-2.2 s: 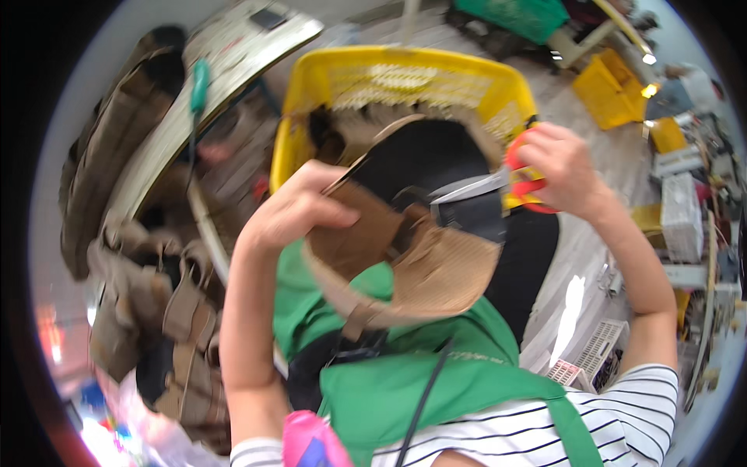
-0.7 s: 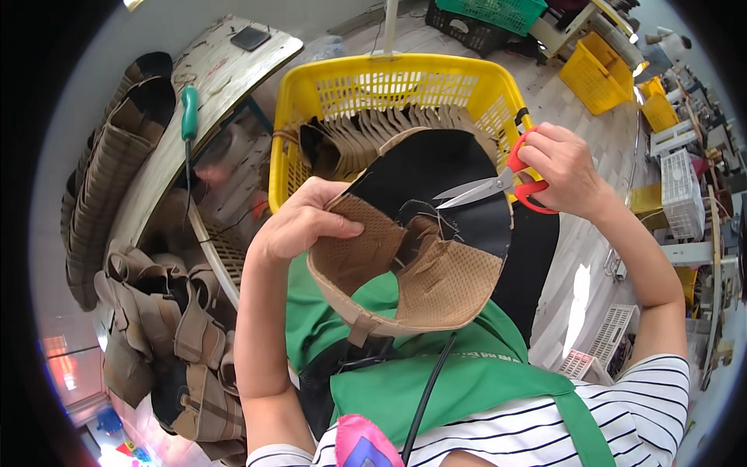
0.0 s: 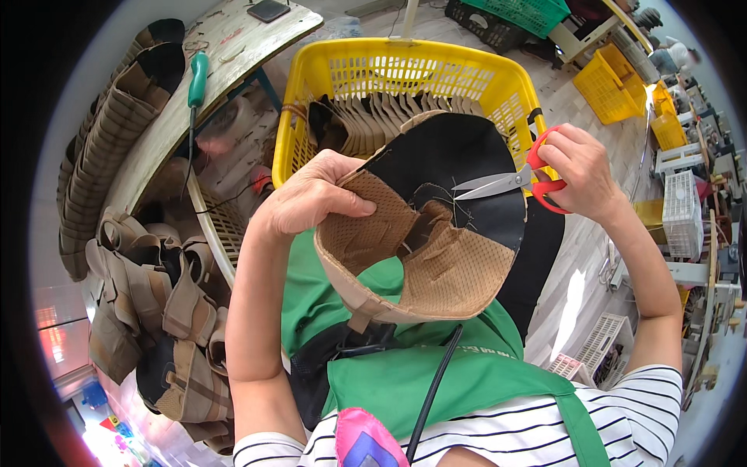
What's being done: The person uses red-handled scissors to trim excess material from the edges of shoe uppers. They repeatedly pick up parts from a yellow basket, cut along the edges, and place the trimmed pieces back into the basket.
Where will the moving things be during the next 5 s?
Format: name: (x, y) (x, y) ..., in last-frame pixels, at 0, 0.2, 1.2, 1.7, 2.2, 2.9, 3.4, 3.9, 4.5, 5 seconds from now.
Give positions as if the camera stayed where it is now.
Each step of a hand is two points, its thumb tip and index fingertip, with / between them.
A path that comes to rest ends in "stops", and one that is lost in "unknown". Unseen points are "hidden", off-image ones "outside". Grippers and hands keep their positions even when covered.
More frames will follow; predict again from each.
red-handled scissors: (522, 179) (520, 180) (518, 177) (519, 180) (512, 209) (434, 191) (414, 169) (450, 161) (449, 187) (437, 199)
tan and black shoe upper: (423, 218) (421, 218) (422, 219) (423, 220) (417, 213) (405, 124) (418, 131) (409, 155) stops
left hand: (369, 213)/(394, 192) (369, 216)/(390, 194) (368, 214)/(392, 193) (368, 210)/(392, 190) (370, 201)/(390, 189) (362, 141)/(364, 130) (263, 201)/(266, 195) (181, 272)/(171, 265) (88, 341)/(87, 352) unknown
right hand: (545, 170)/(550, 161) (545, 172)/(550, 162) (543, 170)/(544, 158) (544, 174)/(545, 161) (545, 199)/(542, 187) (446, 194)/(446, 167) (424, 168)/(421, 161) (438, 165)/(436, 156) (441, 198)/(442, 191) (427, 218)/(425, 207)

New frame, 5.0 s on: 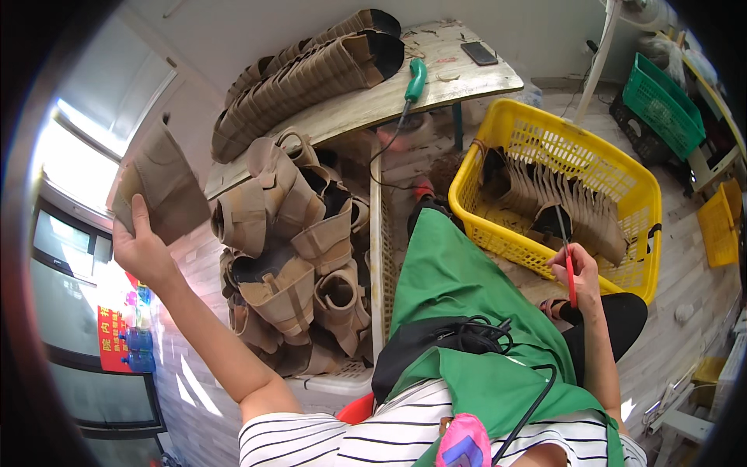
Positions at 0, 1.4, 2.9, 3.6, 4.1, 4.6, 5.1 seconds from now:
red-handled scissors: (567, 257) (576, 298) (573, 317) (579, 321) (571, 308) (562, 299) (566, 293)
tan and black shoe upper: (161, 187) (542, 235) (548, 235) (549, 235) (556, 238) (554, 237) (560, 241)
left hand: (144, 194)/(140, 195) (514, 271)/(517, 240) (517, 267)/(520, 235) (516, 268)/(508, 241) (513, 271)/(510, 244) (527, 270)/(521, 246) (528, 275)/(531, 255)
right hand: (555, 268)/(557, 259) (568, 328)/(560, 314) (564, 339)/(561, 329) (563, 335)/(571, 320) (566, 319)/(576, 312) (564, 311)/(574, 307) (559, 307)/(568, 292)

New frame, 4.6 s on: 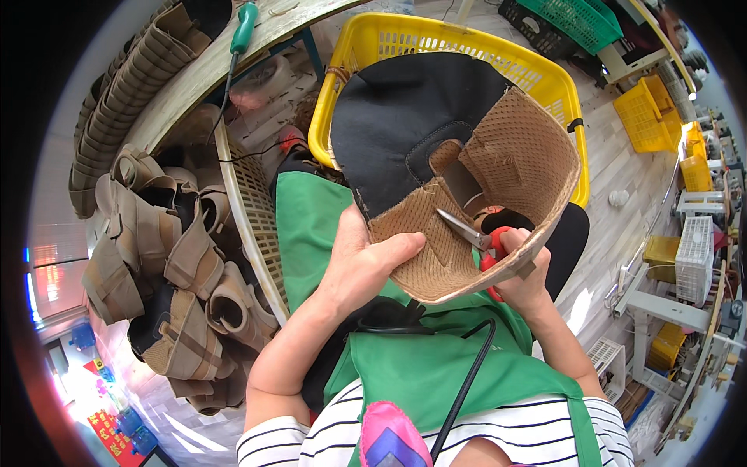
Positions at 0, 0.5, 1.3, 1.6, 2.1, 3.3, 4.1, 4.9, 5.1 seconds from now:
red-handled scissors: (483, 243) (487, 231) (557, 197) (515, 117) (474, 158) (469, 146) (561, 155) (497, 227) (497, 233)
tan and black shoe upper: (453, 175) (463, 179) (408, 125) (462, 103) (442, 142) (439, 118) hidden hidden hidden
tan and black shoe upper: (113, 284) (113, 284) (113, 284) (113, 284) (113, 284) (71, 179) (425, 168) (424, 183) (425, 182)
left hand: (422, 236)/(406, 198) (426, 242)/(425, 206) (377, 172)/(376, 136) (416, 126)/(402, 106) (313, 170)/(311, 163) (99, 268)/(77, 249) (403, 205)/(387, 170) (388, 233)/(384, 184) (390, 231)/(383, 184)
right hand: (489, 256)/(502, 250) (482, 251)/(490, 229) (530, 200)/(536, 196) (503, 131)/(512, 130) (471, 162)/(477, 157) (445, 143)/(445, 142) (532, 172)/(535, 166) (486, 265)/(473, 247) (482, 261)/(472, 251)

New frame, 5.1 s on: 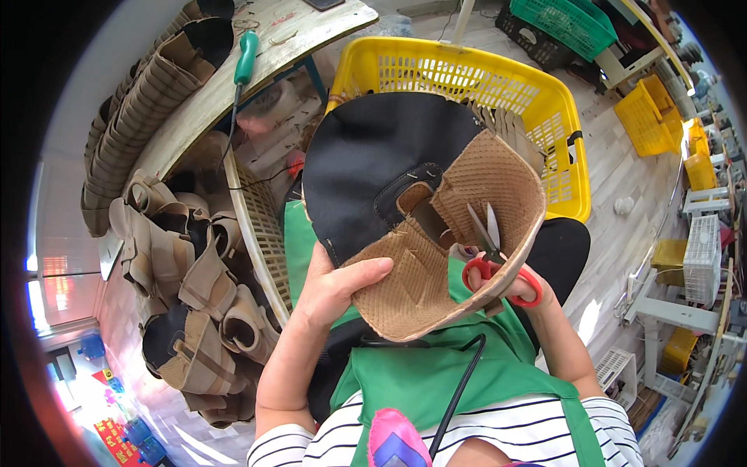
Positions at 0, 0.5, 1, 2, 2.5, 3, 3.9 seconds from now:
red-handled scissors: (494, 255) (484, 267) (486, 265) (479, 266) (474, 254) (484, 253) (464, 257)
left hand: (386, 263)/(379, 217) (386, 260)/(378, 217) (391, 259)/(386, 223) (387, 260)/(379, 222) (394, 267)/(388, 227) (376, 262)/(369, 219) (392, 247)/(371, 218)
right hand: (480, 282)/(470, 273) (484, 302)/(483, 289) (479, 291)/(482, 281) (479, 289)/(480, 276) (474, 287)/(469, 280) (485, 284)/(486, 259) (470, 272)/(479, 258)

